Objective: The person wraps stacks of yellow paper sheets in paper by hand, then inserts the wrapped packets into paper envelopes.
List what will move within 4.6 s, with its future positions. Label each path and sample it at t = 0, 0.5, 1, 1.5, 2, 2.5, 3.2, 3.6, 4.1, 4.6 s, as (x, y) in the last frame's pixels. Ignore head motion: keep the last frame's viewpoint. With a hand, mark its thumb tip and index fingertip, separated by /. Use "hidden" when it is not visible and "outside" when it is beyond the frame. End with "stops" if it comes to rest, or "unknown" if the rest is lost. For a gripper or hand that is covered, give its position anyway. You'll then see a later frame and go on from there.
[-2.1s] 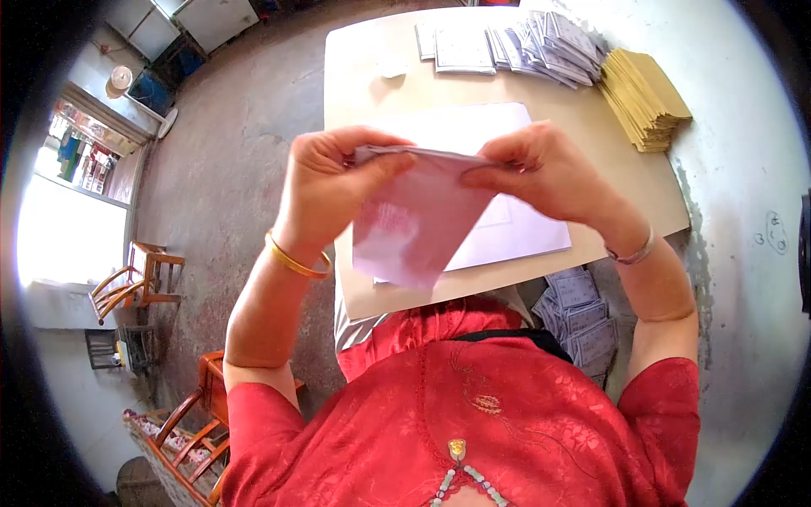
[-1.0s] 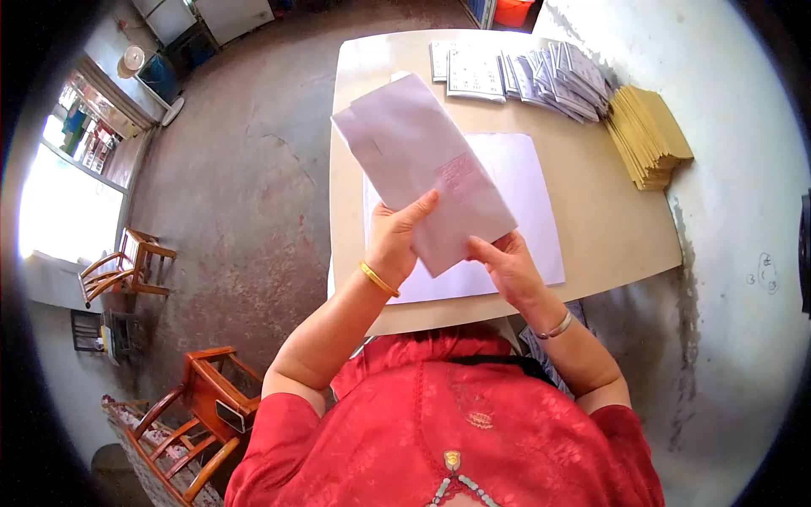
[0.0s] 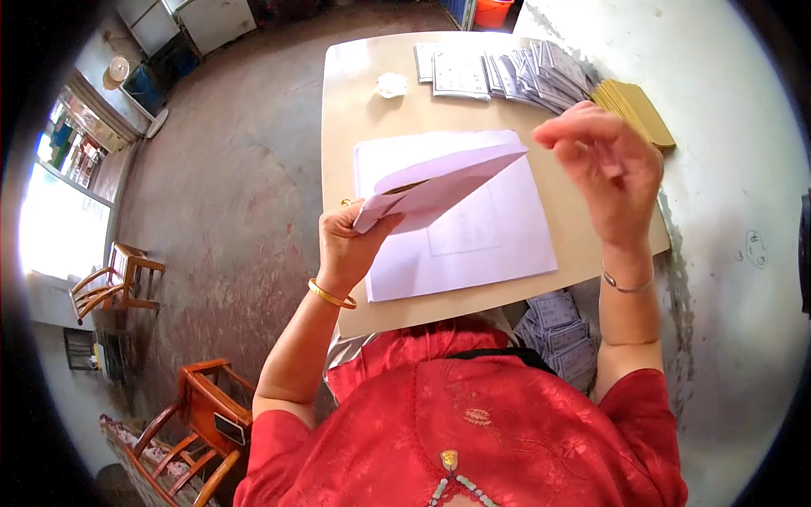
white printed paper packet: (437, 188) (429, 222) (415, 242) (420, 236) (431, 224) (427, 210) (424, 220) (417, 217) (426, 189) (433, 213)
left hand: (397, 218)/(397, 206) (392, 220)/(399, 206) (395, 227)/(400, 208) (394, 224)/(396, 210) (398, 224)/(405, 211) (399, 226)/(405, 214) (408, 229)/(409, 216) (405, 228)/(405, 215) (408, 224)/(406, 217) (406, 233)/(416, 220)
right hand: (550, 150)/(547, 132) (489, 233)/(477, 215) (471, 270)/(453, 251) (474, 274)/(464, 247) (473, 264)/(455, 244) (466, 238)/(467, 229) (467, 222)/(463, 215) (455, 218)/(457, 200) (451, 236)/(456, 224) (440, 247)/(426, 232)

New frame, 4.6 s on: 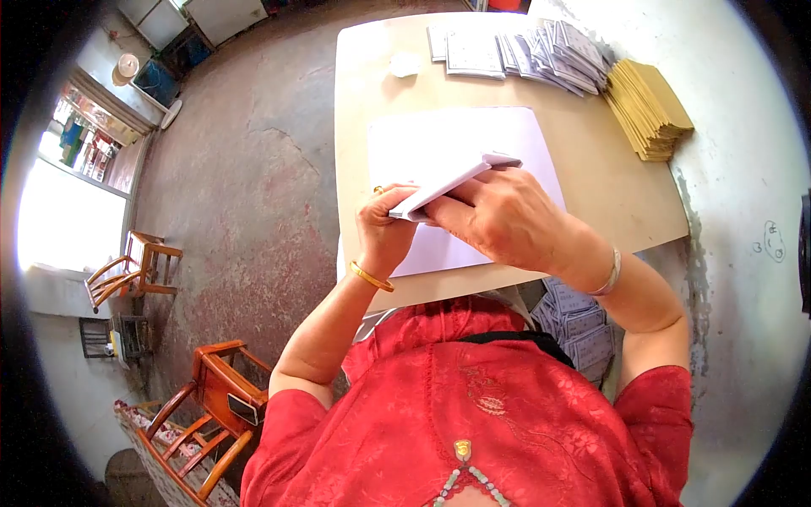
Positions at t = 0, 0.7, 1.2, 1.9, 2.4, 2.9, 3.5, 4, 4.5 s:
white printed paper packet: (444, 185) (455, 192) (481, 230) (474, 233) (469, 237) (473, 247) (471, 247) (463, 228) (464, 183)
left hand: (417, 208)/(427, 194) (430, 210)/(431, 201) (453, 242)/(452, 217) (446, 239)/(452, 229) (446, 243)/(452, 231) (452, 255)/(458, 242) (450, 256)/(456, 243) (445, 244)/(449, 226) (433, 209)/(451, 196)
right hand: (448, 217)/(434, 202) (536, 161)/(522, 140) (481, 200)/(467, 197) (481, 192)/(497, 185) (492, 221)/(494, 207) (525, 248)/(530, 248) (518, 237)/(508, 244) (498, 201)/(499, 194) (517, 195)/(497, 177)

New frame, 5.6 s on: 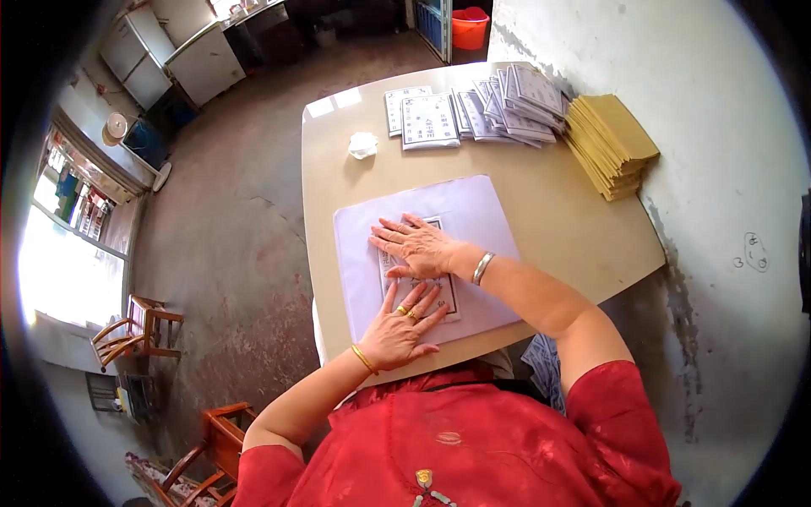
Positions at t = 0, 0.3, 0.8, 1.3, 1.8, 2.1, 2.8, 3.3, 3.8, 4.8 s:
white printed paper packet: (417, 270) (416, 270) (416, 272) (446, 175) (425, 113) stops
bundle of yellow paper sheets: hidden hidden hidden hidden hidden (626, 118) (620, 123) (610, 110) (432, 227) (424, 258)
left hand: (439, 349)/(446, 305) (438, 348)/(444, 306) (406, 329)/(413, 292) (410, 334)/(398, 278) (414, 333)/(411, 290) (412, 336)/(415, 301) (410, 333)/(413, 303) (410, 332)/(413, 301) (410, 330)/(412, 300) (405, 303)/(409, 284)
right hand: (388, 276)/(374, 237) (390, 264)/(376, 230) (446, 275)/(449, 263) (464, 201)/(468, 182) (468, 176)/(465, 172) (617, 138)/(622, 129) (634, 154)/(634, 149) (630, 116)/(631, 116) (445, 268)/(429, 251) (462, 289)/(461, 258)

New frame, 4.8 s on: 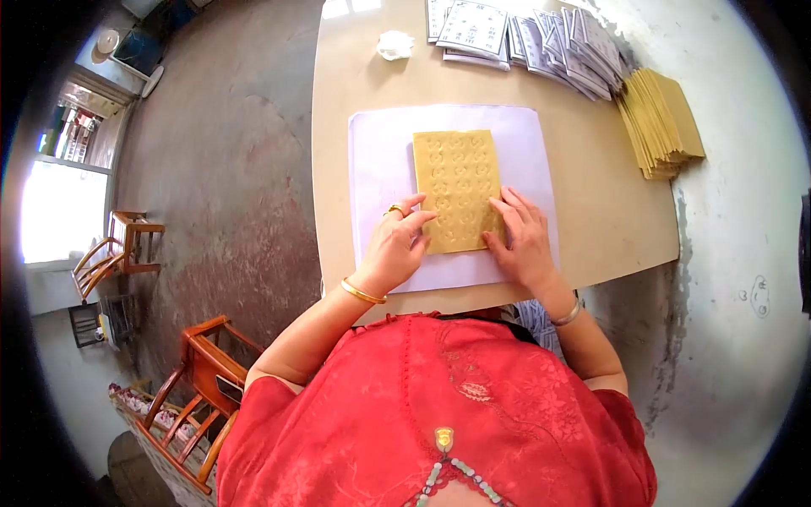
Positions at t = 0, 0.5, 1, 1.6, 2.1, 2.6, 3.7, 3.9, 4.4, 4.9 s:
bundle of yellow paper sheets: (457, 190) (460, 189) (463, 188) (469, 192) (469, 192) (469, 191) (466, 191) (457, 191) (431, 147) (427, 146)
white wrapping sheet with red stamp: (450, 196) (450, 196) (450, 196) (450, 196) (504, 189) (506, 190) (505, 190) (488, 198) (457, 197) (460, 198)
left hand: (423, 238)/(432, 217) (425, 235)/(435, 219) (464, 231)/(470, 174) (479, 239)/(481, 171) (477, 238)/(482, 171) (477, 239)/(481, 173) (476, 239)/(479, 173) (473, 235)/(477, 174) (454, 202)/(469, 163) (454, 203)/(453, 158)
right hand: (490, 233)/(497, 199) (490, 236)/(497, 202) (492, 235)/(499, 204) (545, 177)/(542, 160) (542, 156)/(540, 157) (543, 162)/(546, 151) (527, 174)/(522, 178) (499, 177)/(494, 183) (464, 232)/(477, 189) (488, 245)/(493, 201)

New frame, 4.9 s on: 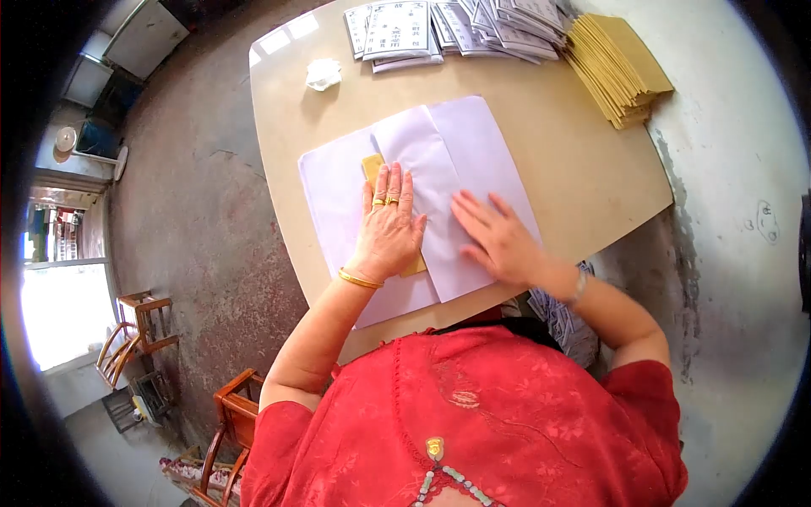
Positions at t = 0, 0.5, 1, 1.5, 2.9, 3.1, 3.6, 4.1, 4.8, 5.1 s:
bundle of yellow paper sheets: (374, 170) (374, 170) (373, 170) (391, 216) hidden hidden hidden hidden hidden hidden
white wrapping sheet with red stamp: (428, 207) (412, 219) (378, 246) (332, 273) (444, 239) (442, 230) (394, 242) (365, 283) (438, 299) (470, 346)
right hand: (462, 252)/(455, 205) (429, 156)/(426, 117) (457, 188)/(460, 157) (438, 179)/(454, 188) (434, 179)/(446, 173) (428, 179)/(449, 176) (420, 192)/(443, 176) (423, 192)/(448, 177) (429, 200)/(427, 176) (449, 181)/(459, 132)

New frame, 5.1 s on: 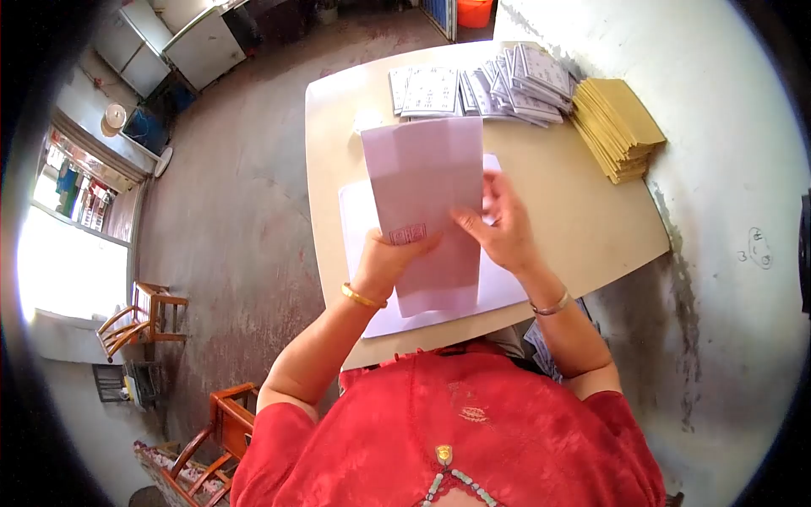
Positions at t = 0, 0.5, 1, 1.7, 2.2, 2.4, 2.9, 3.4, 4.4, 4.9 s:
bundle of yellow paper sheets: hidden hidden hidden (448, 202) (429, 202) (428, 204) (421, 207) (413, 217) (414, 210) (404, 206)
white wrapping sheet with red stamp: (428, 213) (411, 203) (427, 216) (400, 257) (397, 259) (397, 260) (397, 261) (396, 263) (397, 257) (396, 247)
left hand: (433, 240)/(430, 225) (415, 236)/(404, 217) (389, 234)/(389, 221) (382, 238)/(385, 227) (383, 240)/(384, 229) (381, 239)/(384, 232) (381, 245)/(382, 236) (380, 248)/(382, 236) stops
right hand: (454, 209)/(466, 174) (477, 178)/(468, 151) (469, 217)/(468, 179) (466, 270)/(452, 250) (457, 281)/(455, 265) (460, 280)/(456, 262) (459, 279)/(451, 263) (463, 287)/(445, 268) (458, 282)/(438, 262) (443, 278)/(444, 262)

